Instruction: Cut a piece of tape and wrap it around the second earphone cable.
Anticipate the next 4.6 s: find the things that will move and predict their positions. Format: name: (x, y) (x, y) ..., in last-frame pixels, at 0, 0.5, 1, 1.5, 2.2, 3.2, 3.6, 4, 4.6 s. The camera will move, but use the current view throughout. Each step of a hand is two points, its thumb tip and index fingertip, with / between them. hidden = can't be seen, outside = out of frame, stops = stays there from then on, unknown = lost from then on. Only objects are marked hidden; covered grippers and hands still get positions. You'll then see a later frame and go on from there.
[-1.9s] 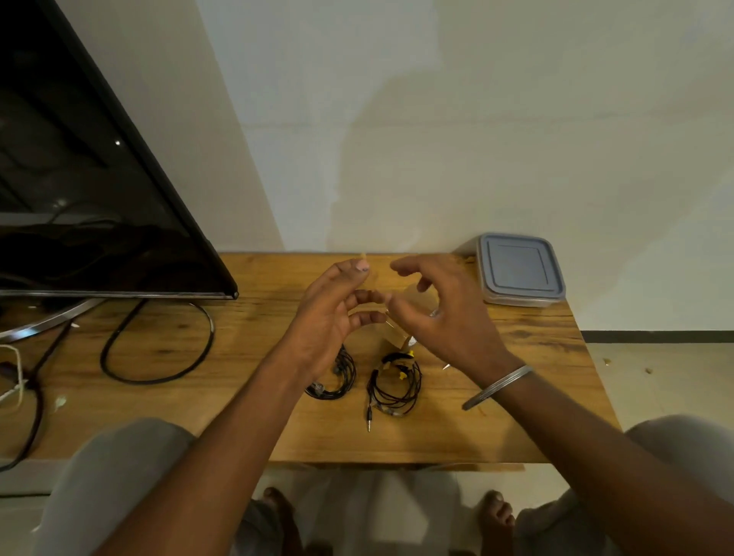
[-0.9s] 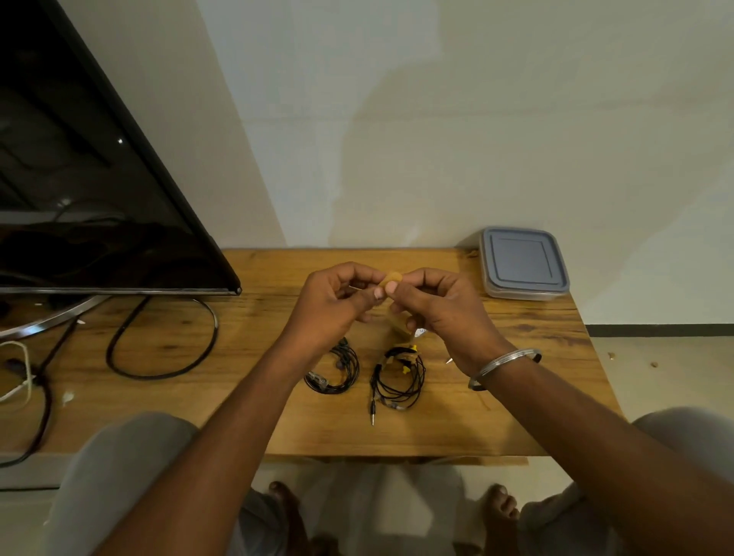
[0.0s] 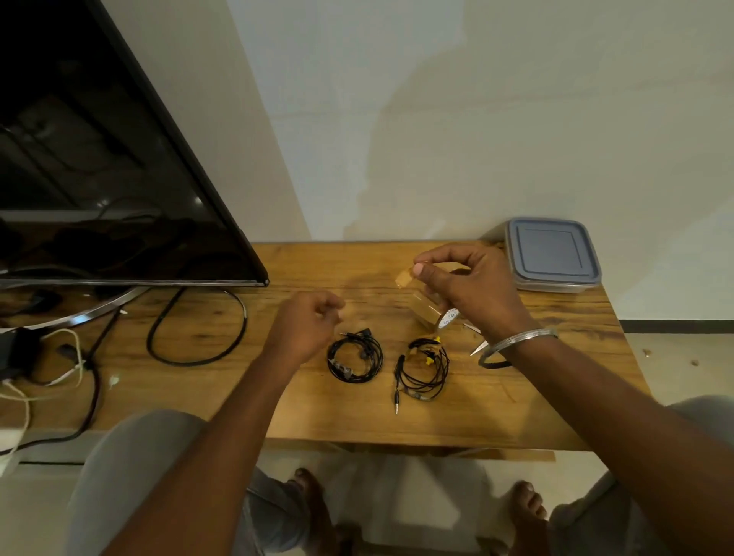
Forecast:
small piece of brown tape: (404, 279) (390, 301) (388, 304) (388, 307) (392, 305) (382, 335) (380, 334) stops
black coiled earphones: (354, 357) (362, 358) (369, 356) (372, 362) (369, 363) (382, 362) (376, 367) (371, 369) (372, 372)
left hand: (338, 310)/(343, 303) (347, 333)/(344, 334) (356, 337)/(354, 337) (358, 345)/(353, 340) (340, 347)/(349, 344) (367, 344)/(369, 337) (365, 346)/(364, 340) (362, 344)/(361, 337) (373, 343)/(369, 334)
right hand: (416, 266)/(417, 263) (398, 292)/(398, 293) (397, 295)/(396, 297) (398, 298)/(397, 300) (400, 295)/(399, 298) (383, 323)/(384, 318) (379, 342)/(377, 337) (375, 342)/(370, 342) (378, 336)/(373, 318)

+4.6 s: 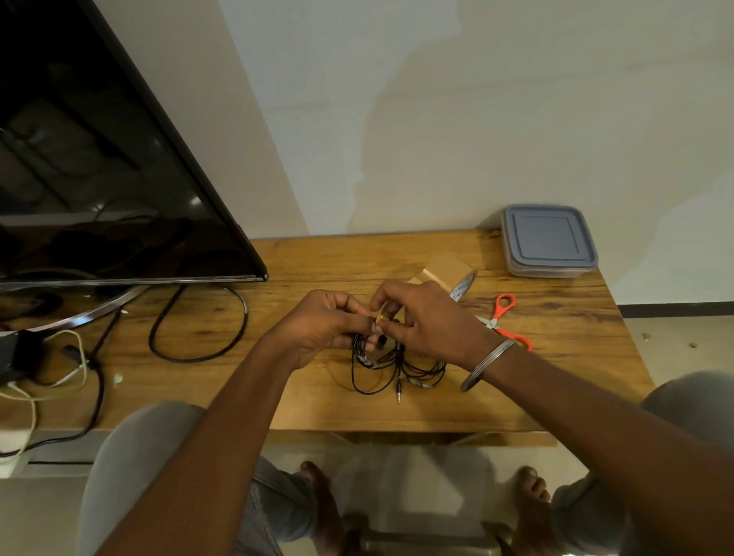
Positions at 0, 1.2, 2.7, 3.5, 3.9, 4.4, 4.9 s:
small piece of brown tape: (377, 320) (365, 308) (355, 321) hidden hidden (346, 332) hidden
black coiled earphones: (374, 358) (358, 341) (356, 341) (358, 336) (370, 335) (343, 355) (341, 365)
left hand: (374, 332)/(370, 324) (354, 297)/(363, 301) (354, 311)/(360, 316) (359, 308)/(364, 310) (370, 311)/(383, 300) (340, 328)/(348, 324) (336, 349)/(337, 337)
right hand: (379, 325)/(373, 308) (367, 309)/(363, 298) (359, 325)/(359, 306) (359, 311)/(360, 304) (376, 304)/(373, 309) (361, 334)/(363, 323) (378, 356)/(359, 342)

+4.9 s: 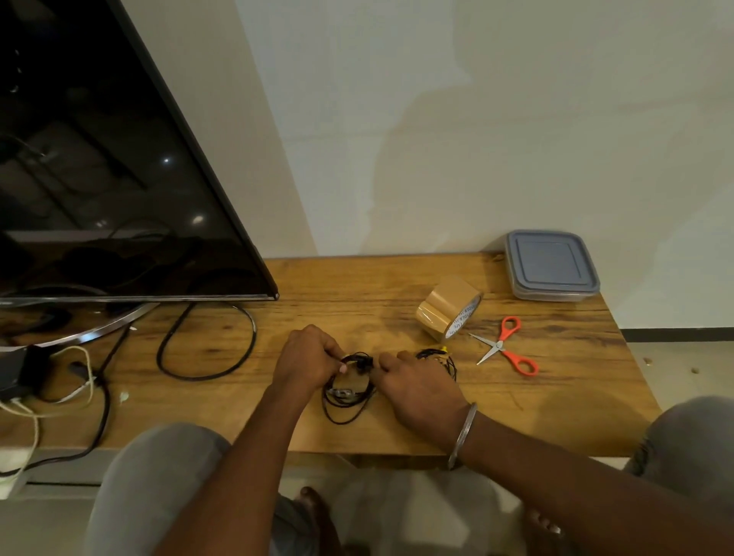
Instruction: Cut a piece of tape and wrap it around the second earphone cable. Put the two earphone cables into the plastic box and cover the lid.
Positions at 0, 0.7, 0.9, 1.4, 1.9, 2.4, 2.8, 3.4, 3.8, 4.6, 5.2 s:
black coiled earphones: (349, 385) (359, 375) (359, 375) (359, 375) (359, 375) (359, 375) (359, 375) (359, 375) (359, 375) (362, 381) (366, 341)
black and yellow coiled earphones: (438, 361) (438, 361) (438, 361) (438, 361) (438, 361) (438, 361) (438, 361) (438, 361) (438, 361) (438, 361) (419, 387)
clear plastic box: (552, 282) (552, 282) (552, 282) (547, 273) (496, 252) (358, 297) (364, 307) (360, 299) (369, 294) stops
grey-blue square lid: (552, 263) (552, 263) (552, 263) (552, 255) (500, 229) (360, 276) (367, 290) (366, 282) (495, 213) (502, 290) (502, 290)
left hand: (344, 369)/(345, 357) (350, 331)/(349, 334) (381, 289)/(385, 291) (523, 267)/(510, 260) (465, 236)/(458, 241) (333, 296)/(332, 287) (335, 327)/(340, 317) (340, 329)/(340, 324) (329, 322)/(334, 322) (347, 369)/(340, 365) (352, 330)/(352, 320)
right hand: (387, 376)/(368, 362) (390, 345)/(396, 353) (430, 284)/(427, 286) (548, 275)/(570, 256) (529, 237)/(527, 239) (358, 311)/(364, 279) (338, 329)/(350, 301) (337, 306)/(341, 276) (536, 185)/(537, 191) (462, 347)/(476, 360) (439, 372)/(437, 375)

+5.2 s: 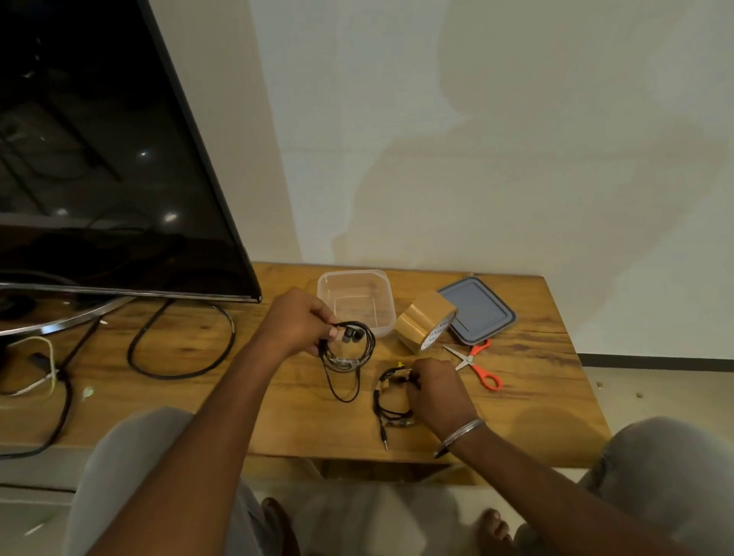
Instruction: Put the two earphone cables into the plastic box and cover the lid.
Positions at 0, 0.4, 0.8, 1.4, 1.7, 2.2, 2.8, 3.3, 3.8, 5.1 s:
black coiled earphones: (346, 347) (356, 244) (353, 192) (357, 305) (355, 311) (353, 328) (353, 328) (353, 328) hidden hidden
black and yellow coiled earphones: (393, 395) (394, 397) (394, 396) (394, 395) (393, 398) (365, 303) (346, 310) (350, 313) hidden hidden
clear plastic box: (357, 302) (357, 302) (357, 302) (357, 302) (357, 302) (353, 311) (343, 318) (346, 311) (346, 311) (341, 325)
grey-blue square lid: (475, 310) (475, 310) (475, 310) (475, 310) (475, 310) (475, 310) (475, 310) (475, 310) (466, 311) (347, 303)
left hand: (333, 336)/(334, 326) (337, 247)/(336, 243) (336, 201)/(334, 195) (355, 297)/(349, 298) (337, 307)/(332, 300) (335, 313)/(338, 309) (317, 308)/(325, 301) (334, 288)/(351, 282) (386, 290)/(411, 289) (318, 309)/(311, 301)
right hand: (413, 382)/(411, 385) (408, 380)/(406, 378) (408, 380)/(404, 377) (409, 378)/(406, 376) (406, 379)/(402, 377) (383, 301)/(387, 300) (359, 297)/(360, 293) (440, 264)/(435, 267) (498, 307)/(501, 300) (344, 345)/(339, 323)

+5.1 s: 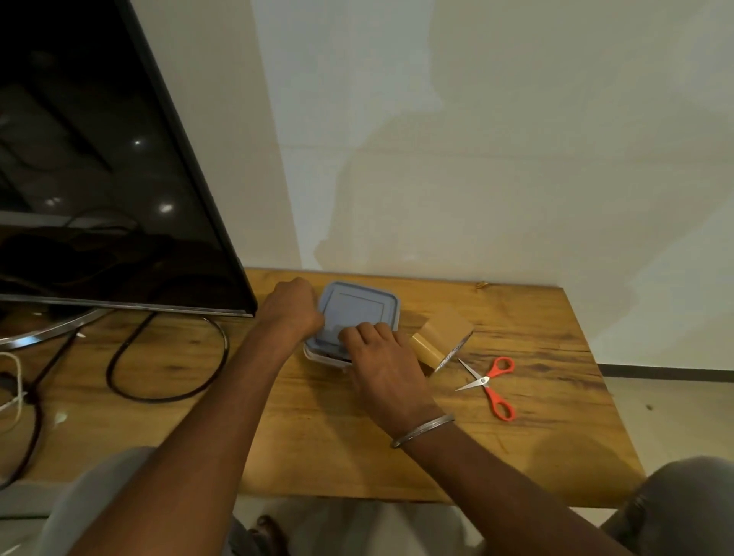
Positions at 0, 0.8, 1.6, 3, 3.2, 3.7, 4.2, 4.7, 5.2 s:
roll of brown tape: (442, 339) (442, 339) (442, 339) (442, 339) (442, 339) (431, 342) (436, 347) (493, 377) (521, 383)
orange-handled scissors: (485, 382) (485, 382) (485, 382) (485, 382) (485, 382) (476, 378) (494, 371) (563, 373) (559, 373)
clear plastic box: (345, 342) (353, 341) (480, 285) (541, 318) stops
grey-blue square lid: (353, 320) (358, 323) (486, 268) (542, 301) stops
left hand: (321, 324)/(313, 315) (322, 328)/(314, 327) (434, 257)/(434, 251) (511, 292)/(495, 304) (496, 253)/(476, 262) (463, 394)/(410, 331) (428, 362)/(417, 358) (489, 371)/(475, 380) (505, 373)/(502, 402)
right hand: (350, 367)/(345, 342) (361, 370)/(341, 336) (521, 251)/(521, 247) (578, 302)/(572, 302) (578, 273)/(567, 272) (481, 386)/(487, 360) (514, 378)/(506, 373) (568, 372)/(571, 374) (577, 371)/(573, 375)

